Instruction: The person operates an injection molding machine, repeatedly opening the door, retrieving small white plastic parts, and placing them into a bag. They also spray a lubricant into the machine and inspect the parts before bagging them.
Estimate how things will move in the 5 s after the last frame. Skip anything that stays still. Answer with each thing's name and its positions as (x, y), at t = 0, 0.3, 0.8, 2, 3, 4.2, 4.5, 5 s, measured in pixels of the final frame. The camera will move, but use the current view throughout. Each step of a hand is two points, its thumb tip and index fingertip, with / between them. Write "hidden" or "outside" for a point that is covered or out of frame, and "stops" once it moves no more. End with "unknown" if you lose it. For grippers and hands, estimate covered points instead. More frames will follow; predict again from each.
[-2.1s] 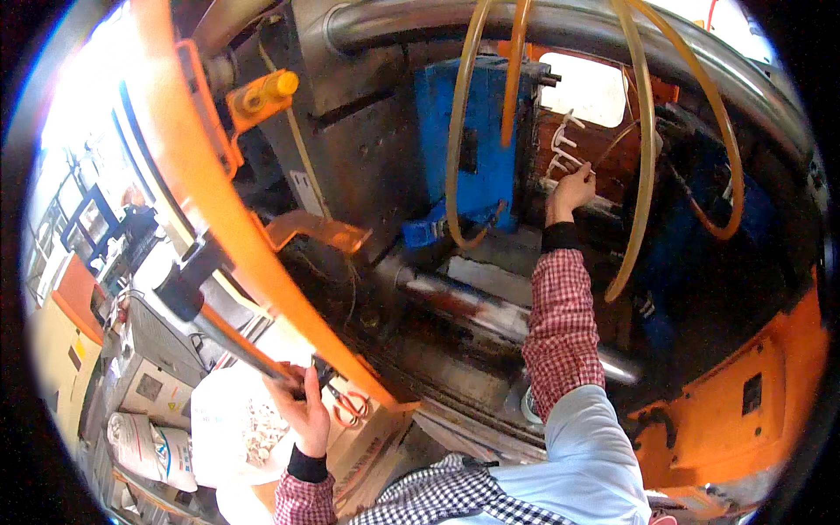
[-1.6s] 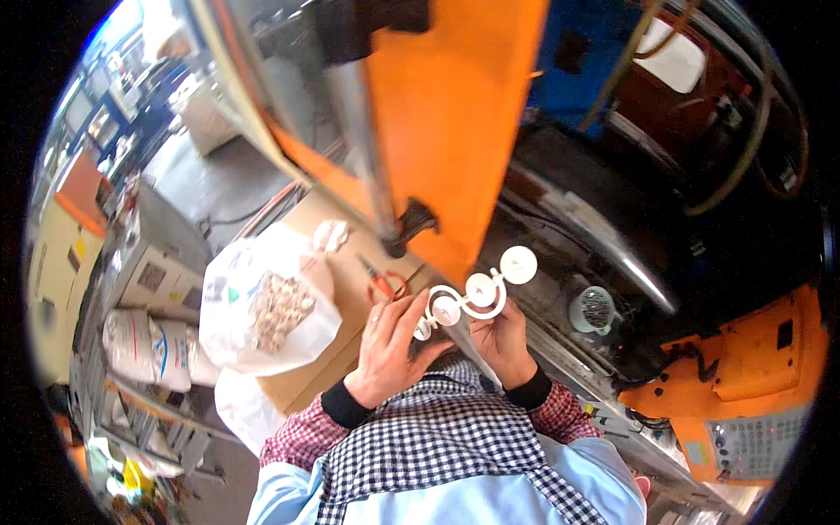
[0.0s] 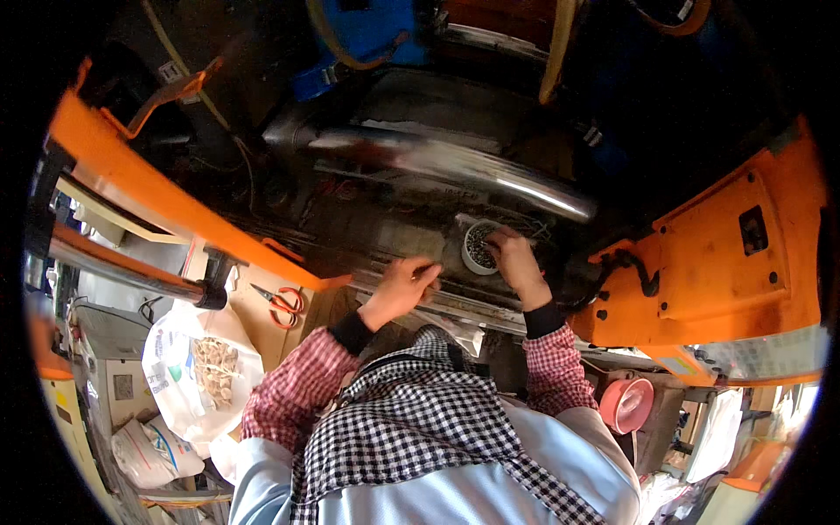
handful of small metal inserts: (488, 245) (473, 242) (480, 240) (464, 234) hidden (375, 211) (388, 210) hidden
left hand: (439, 263)/(441, 269) (466, 224)/(478, 236) (465, 231)/(477, 236) (458, 233)/(466, 235) (368, 270)/(376, 269) (367, 211)/(377, 217) (378, 197)/(392, 210) (374, 229)/(386, 238)
right hand: (495, 249)/(492, 239) (483, 250)/(482, 238) (493, 246)/(489, 237) (474, 233)/(473, 231) (442, 21)/(456, 9) (383, 197)/(381, 181) (399, 201)/(397, 196) outside

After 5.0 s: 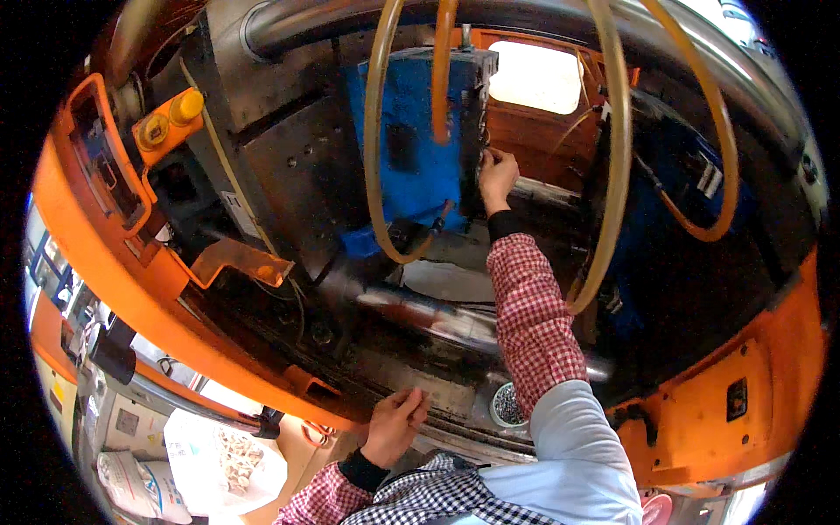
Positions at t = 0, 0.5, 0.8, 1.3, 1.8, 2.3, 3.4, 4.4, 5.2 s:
left hand: (416, 387)/(425, 394) (413, 388)/(421, 393) (409, 390)/(415, 398) (412, 389)/(421, 395) (420, 357)/(437, 369) (420, 393)/(433, 388) (412, 373)/(422, 383) (406, 388)/(429, 398) (398, 399)/(420, 407)
right hand: (487, 151)/(493, 151) (485, 151)/(490, 152) (484, 151)/(489, 152) (492, 167)/(493, 152) (434, 363)/(438, 355) (491, 131)/(496, 133) (430, 346)/(430, 342) (501, 133)/(504, 130) (487, 102)/(491, 102)

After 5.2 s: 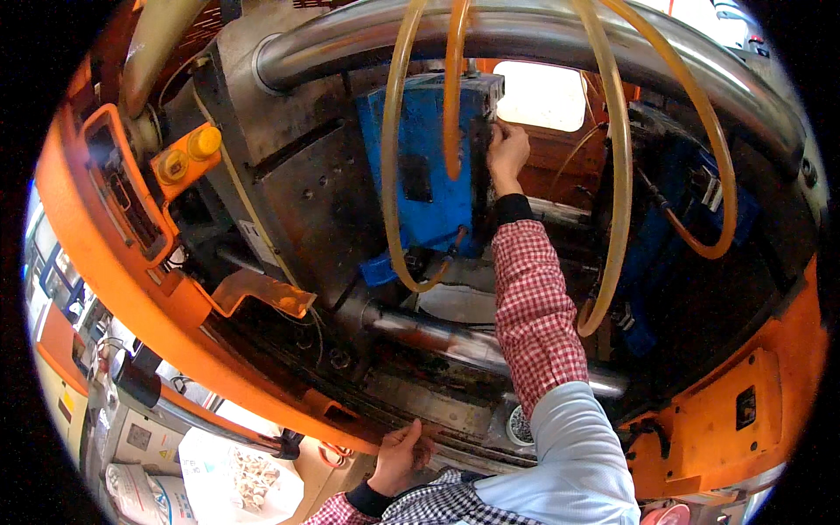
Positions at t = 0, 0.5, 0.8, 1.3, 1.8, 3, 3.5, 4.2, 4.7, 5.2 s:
orange sliding machine door with window and handle: (171, 335) (171, 335) (171, 335) (171, 335) (171, 335) (199, 314) (353, 434) (414, 413) (217, 401) (217, 401)
white molded plastic runner with round parts: hidden hidden hidden hidden hidden hidden hidden hidden (251, 484) (268, 471)
left hand: (415, 421)/(437, 429) (411, 426)/(434, 434) (418, 428)/(439, 437) (426, 433)/(444, 443) (427, 439)/(445, 445) (299, 428)/(305, 430) outside/(515, 520) outside/(661, 521) (389, 513)/(389, 499) outside
right hand: (496, 126)/(500, 125) (497, 149)/(496, 129) (504, 164)/(499, 142) (508, 184)/(499, 160) (504, 196)/(503, 185) (474, 490)/(482, 487) (451, 504)/(453, 501) (469, 503)/(470, 499) (367, 501)/(365, 494) (263, 460)/(266, 454)

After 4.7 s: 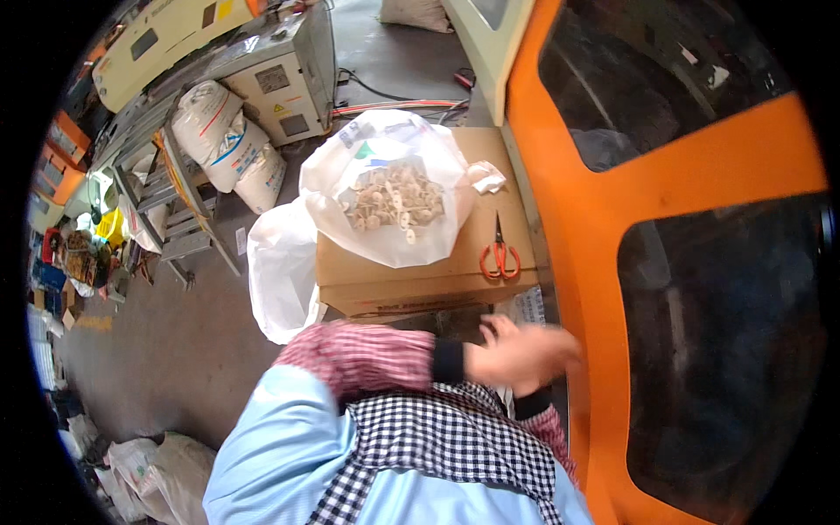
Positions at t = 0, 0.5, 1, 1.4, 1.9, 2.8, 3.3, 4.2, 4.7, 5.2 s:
white molded plastic runner with round parts: (400, 210) (416, 214) (380, 215) (369, 223) (352, 226) (350, 221) (339, 198) (356, 209) (342, 193) (347, 194)
left hand: (562, 383)/(573, 372) (364, 314)/(366, 319) (381, 229)/(387, 231) (374, 240)/(381, 240) (362, 244)/(362, 242) (356, 237)/(360, 238) (353, 219)/(356, 217) (365, 221)/(363, 208) (365, 215)/(365, 202) (368, 217)/(372, 206)
right hand: (485, 332)/(489, 325) (416, 200)/(422, 198) (403, 207)/(400, 203) (420, 255)/(412, 240) (405, 240)/(406, 242) (394, 236)/(394, 227) (387, 195)/(389, 195) (395, 207)/(398, 222) (371, 196)/(364, 189) (373, 213)/(368, 206)

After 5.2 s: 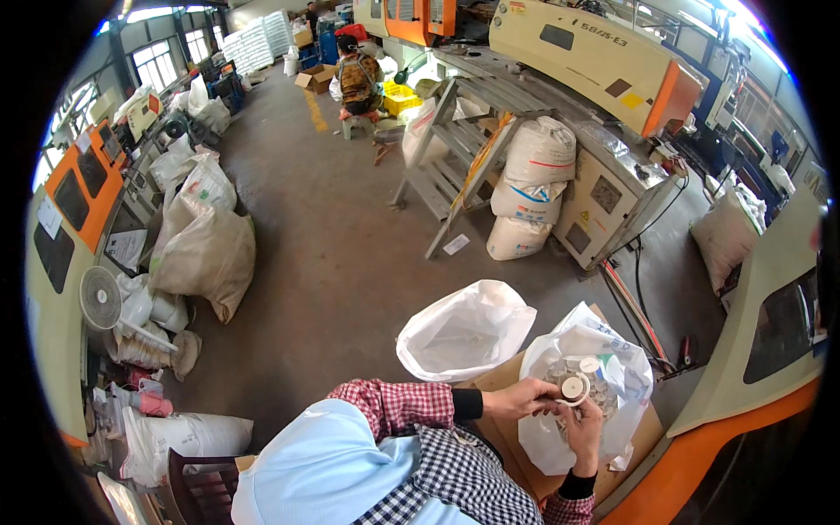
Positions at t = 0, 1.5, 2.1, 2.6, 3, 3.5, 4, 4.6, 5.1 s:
white molded plastic runner with round parts: (572, 390) (531, 399) (534, 390) (532, 379) (537, 385) (541, 387) (523, 373) (492, 372) (473, 374)
left hand: (556, 408)/(566, 403) (524, 389)/(525, 402) (521, 395)/(523, 403) (522, 390)/(523, 391) (529, 392)/(529, 396) (531, 399)/(530, 404) (525, 374)/(524, 378) (488, 389)/(487, 391) (471, 385)/(472, 389)
right hand: (561, 409)/(565, 400) (526, 426)/(529, 412) (527, 430)/(534, 415) (540, 410)/(537, 408) (537, 416)/(543, 409) (536, 423)/(537, 419) (552, 409)/(563, 399) (503, 412)/(501, 416) (490, 405)/(486, 408)

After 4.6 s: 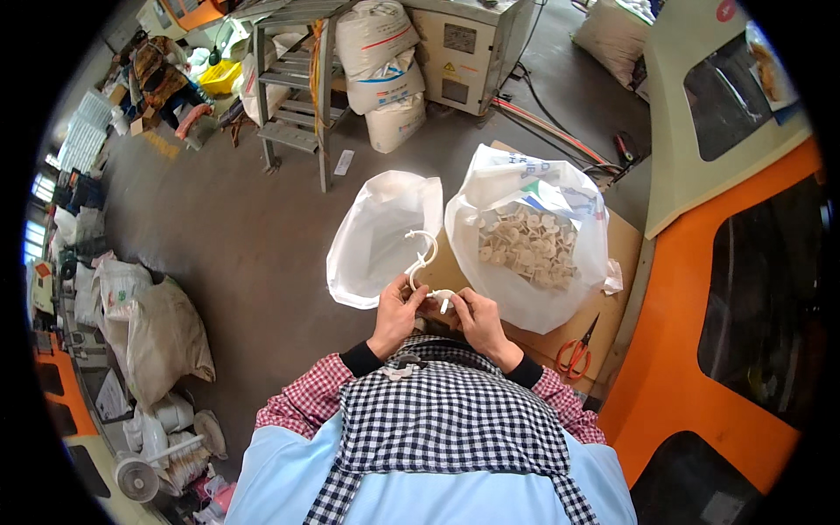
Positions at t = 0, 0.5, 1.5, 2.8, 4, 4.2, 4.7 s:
orange sliding machine door with window and handle: (735, 413) (735, 413) (735, 413) hidden (824, 286) (820, 260) (814, 251)
white molded plastic runner with round parts: (419, 266) (404, 279) (370, 241) hidden hidden hidden hidden
left hand: (425, 286)/(426, 288) (408, 291)/(414, 293) (373, 255)/(366, 251) outside (670, 460)/(666, 456) (679, 443)/(673, 440) (680, 440)/(674, 437)
right hand: (455, 299)/(457, 303) (440, 298)/(438, 303) (448, 310)/(448, 301) outside (711, 522)/(713, 515) (725, 516)/(727, 508) (725, 517)/(726, 511)

